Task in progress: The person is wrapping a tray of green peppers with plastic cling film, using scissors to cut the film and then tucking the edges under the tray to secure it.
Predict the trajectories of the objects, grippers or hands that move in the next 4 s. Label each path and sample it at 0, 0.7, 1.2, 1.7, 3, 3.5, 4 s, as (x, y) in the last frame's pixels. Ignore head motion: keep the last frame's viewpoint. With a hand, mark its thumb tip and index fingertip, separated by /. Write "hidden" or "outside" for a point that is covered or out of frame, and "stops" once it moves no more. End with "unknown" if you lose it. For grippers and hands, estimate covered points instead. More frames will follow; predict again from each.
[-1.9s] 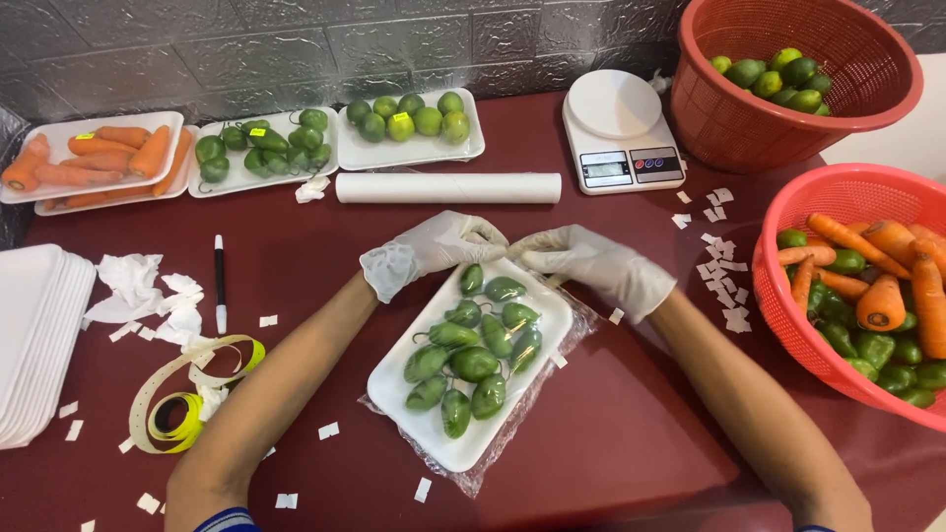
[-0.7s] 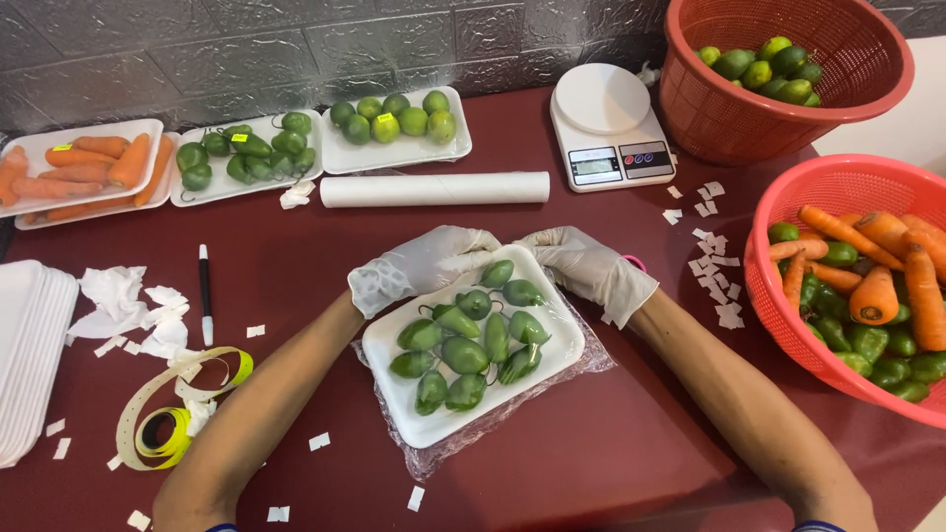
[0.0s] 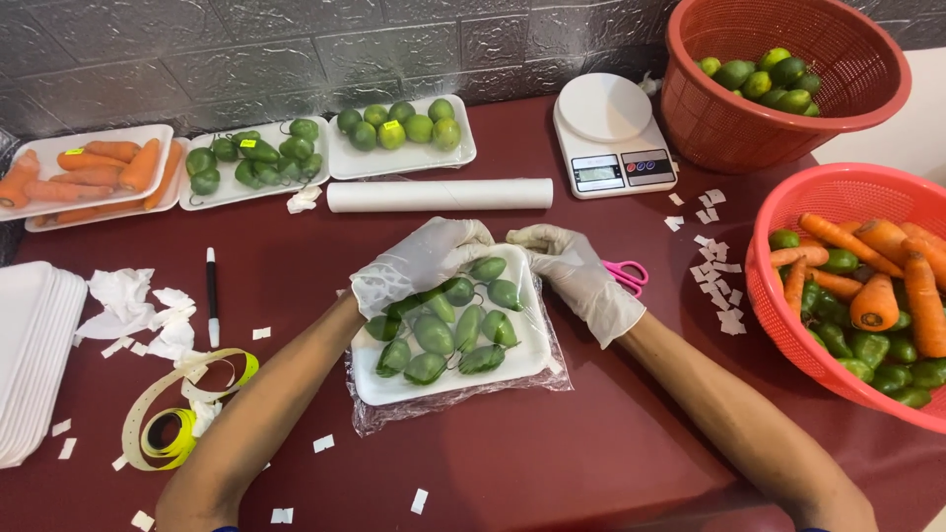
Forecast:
film-wrapped white tray of green peppers: (451, 325) (448, 339) (447, 339) (461, 337) (487, 269) (458, 259) (447, 248)
white roll of cling film: (439, 195) (439, 195) (439, 195) (321, 233) (270, 247) stops
left hand: (487, 255)/(493, 257) (500, 282)/(500, 282) (427, 217)/(440, 169) (312, 235)/(305, 222) (489, 366)/(514, 318) (437, 367)/(477, 293) (437, 300)/(441, 291)
right hand: (511, 256)/(513, 236) (503, 271)/(504, 261) (507, 273)/(502, 262) (520, 278)/(510, 263) (567, 262)/(560, 253) (531, 264)/(518, 253) (525, 240)/(517, 231)

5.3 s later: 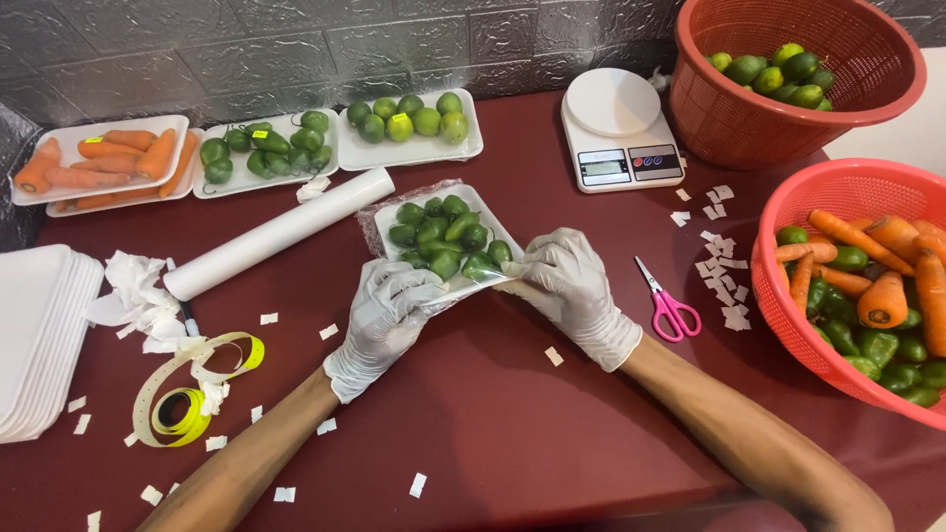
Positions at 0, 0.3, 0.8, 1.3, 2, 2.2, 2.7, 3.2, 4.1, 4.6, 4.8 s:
film-wrapped white tray of green peppers: (449, 244) (457, 247) (457, 247) (451, 242) (455, 242) (455, 243) (458, 243) (461, 243) (463, 242) stops
left hand: (443, 286)/(439, 282) (442, 286)/(437, 275) (448, 294)/(443, 274) (426, 284)/(430, 281) (457, 287)/(451, 290) (453, 280)/(439, 269) (459, 285)/(447, 271) (444, 277)/(449, 277) (455, 295)/(456, 300) (439, 271)/(465, 286) (443, 276)/(462, 285)
right hand: (499, 283)/(510, 270) (507, 289)/(510, 275) (492, 291)/(491, 270) (485, 277)/(487, 260) (480, 276)/(482, 265) (479, 280)/(480, 271) (480, 282)/(485, 271) (481, 281)/(477, 270) (471, 289)/(467, 277) (471, 289)/(467, 275) (462, 289)/(460, 279)

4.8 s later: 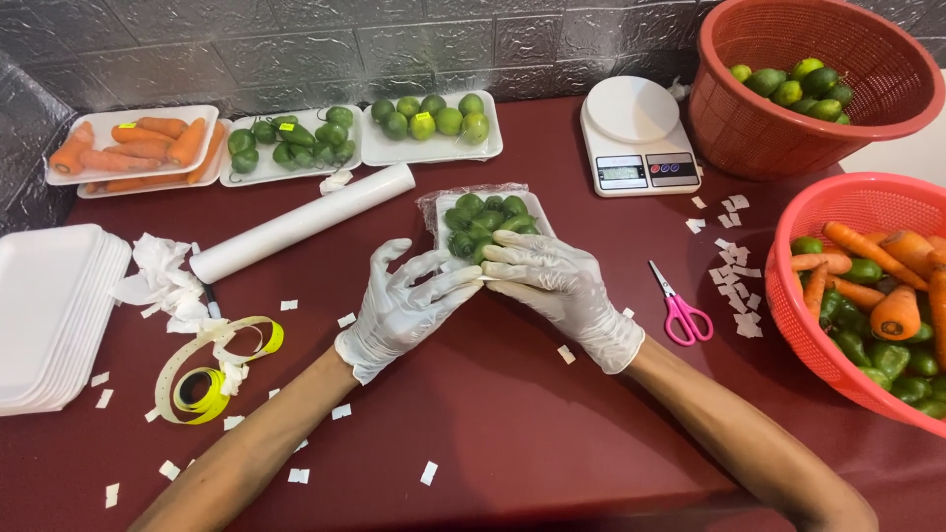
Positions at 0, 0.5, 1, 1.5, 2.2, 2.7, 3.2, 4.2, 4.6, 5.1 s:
film-wrapped white tray of green peppers: (492, 235) (495, 232) (513, 228) (509, 219) (510, 225) (510, 219) (511, 215) (508, 215) (509, 221) (509, 225)
left hand: (464, 271)/(482, 280) (464, 264)/(469, 241) (504, 262)/(508, 249) (505, 241)/(504, 236) (499, 249)/(499, 243) (491, 231)/(487, 230) (488, 225)/(481, 220) (487, 228)/(472, 214) (501, 248)/(501, 244) (514, 253)/(522, 239)
right hand: (483, 283)/(482, 273) (513, 262)/(513, 256) (527, 257)/(528, 250) (554, 246)/(561, 222) (522, 258)/(536, 241) (555, 244)/(562, 216) (571, 233)/(570, 211) (550, 251)/(566, 218) (543, 279)/(553, 213) (525, 257)/(528, 242)

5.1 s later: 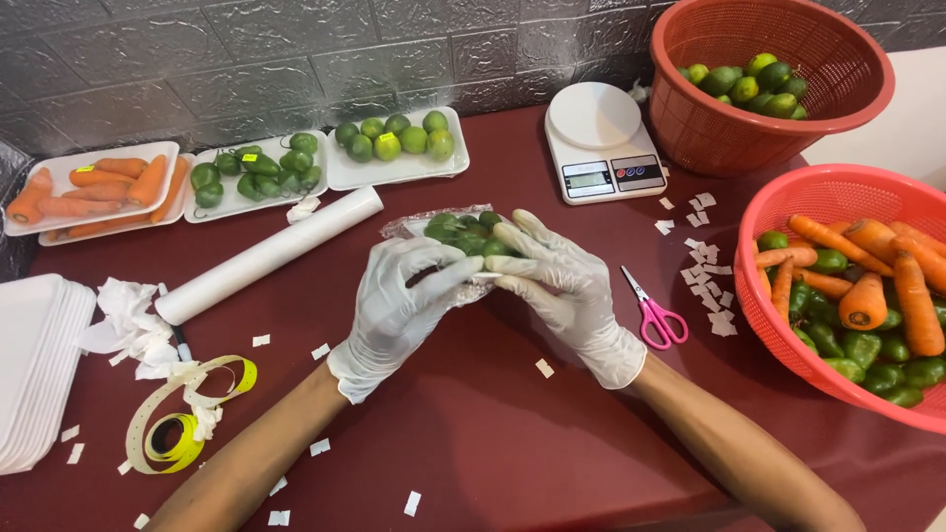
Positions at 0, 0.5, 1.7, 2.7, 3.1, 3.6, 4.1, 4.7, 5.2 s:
film-wrapped white tray of green peppers: (467, 247) (465, 245) (471, 245) (478, 241) (466, 240) (486, 236) (514, 219) (507, 219) (504, 213)
left hand: (474, 275)/(479, 261) (472, 281)/(481, 288) (495, 268)/(464, 266) (491, 273)/(460, 234) (495, 277)/(480, 248) (541, 258)/(542, 239) (561, 209)/(586, 216) (557, 244)/(567, 248) (544, 258)/(565, 248)
right hand: (488, 276)/(488, 262) (493, 269)/(494, 255) (486, 279)/(490, 260) (505, 270)/(515, 250) (503, 285)/(515, 262) (546, 257)/(545, 235) (574, 220)/(567, 213) (571, 220)/(560, 221) (580, 221)/(565, 222)

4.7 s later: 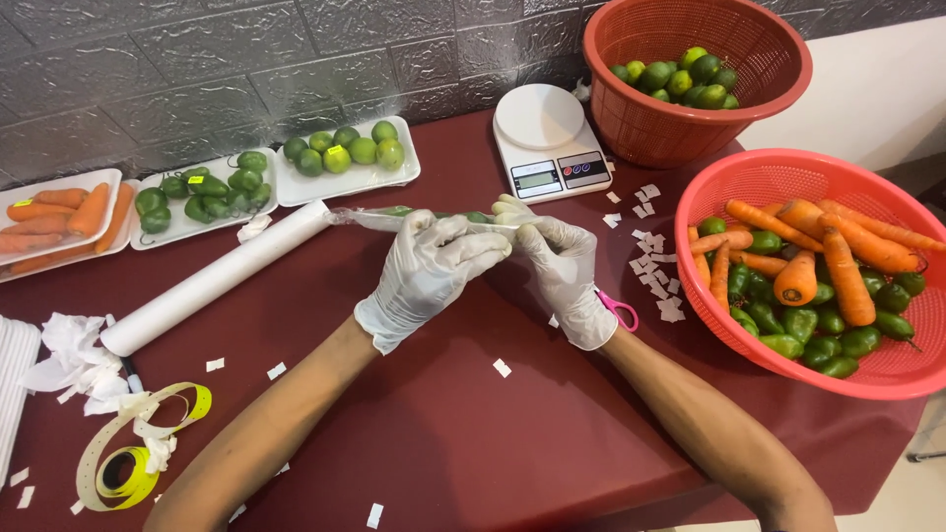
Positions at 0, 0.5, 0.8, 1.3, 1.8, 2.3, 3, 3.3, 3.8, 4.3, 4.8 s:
left hand: (496, 245)/(505, 248) (488, 260)/(505, 249) (476, 266)/(503, 246) (499, 237)/(492, 199) (493, 236)/(487, 217) (470, 219)/(470, 207) (475, 221)/(474, 221) (487, 223)/(487, 223) (472, 247)/(484, 245) (491, 256)/(501, 227) (479, 244)/(478, 235)
right hand: (507, 221)/(499, 223) (516, 221)/(504, 223) (503, 232)/(500, 221) (494, 233)/(495, 225) (482, 251)/(485, 228) (494, 237)/(494, 217) (502, 233)/(502, 215) (489, 244)/(488, 231) (492, 239)/(490, 231) (503, 229)/(503, 211) (499, 232)/(501, 221)

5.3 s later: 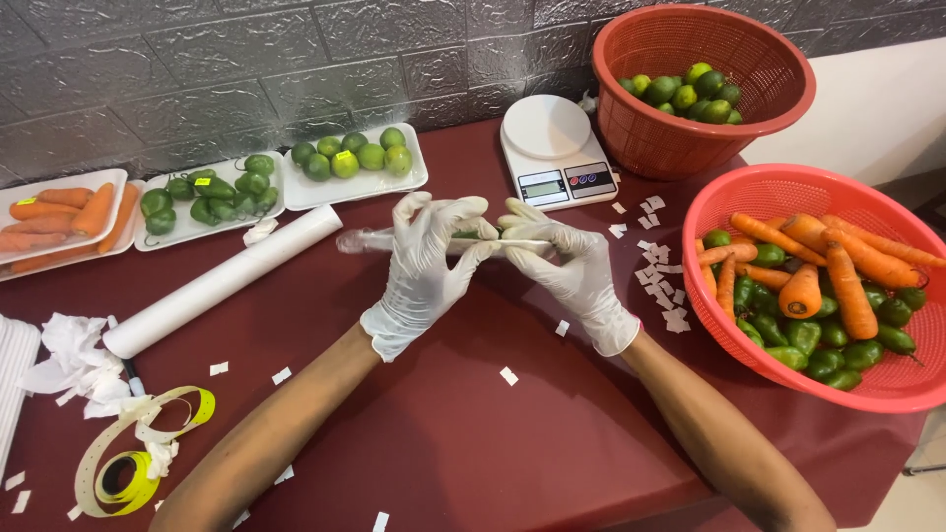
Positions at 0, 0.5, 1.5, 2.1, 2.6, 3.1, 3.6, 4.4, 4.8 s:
film-wrapped white tray of green peppers: (452, 244) (456, 246) (477, 243) (483, 239) (480, 247) stops
left hand: (495, 237)/(483, 204) (504, 245)/(492, 209) (474, 240)/(486, 228) (471, 255)/(498, 230) (488, 247)/(483, 208) (457, 263)/(468, 210) (453, 243)/(456, 222) (448, 248)/(454, 241) (456, 256)/(456, 247)
right hand: (498, 253)/(505, 239) (504, 257)/(511, 243) (509, 240)/(507, 221) (496, 252)/(503, 225) (495, 255)/(500, 232) (500, 250)/(506, 227) (497, 253)/(488, 219) stops

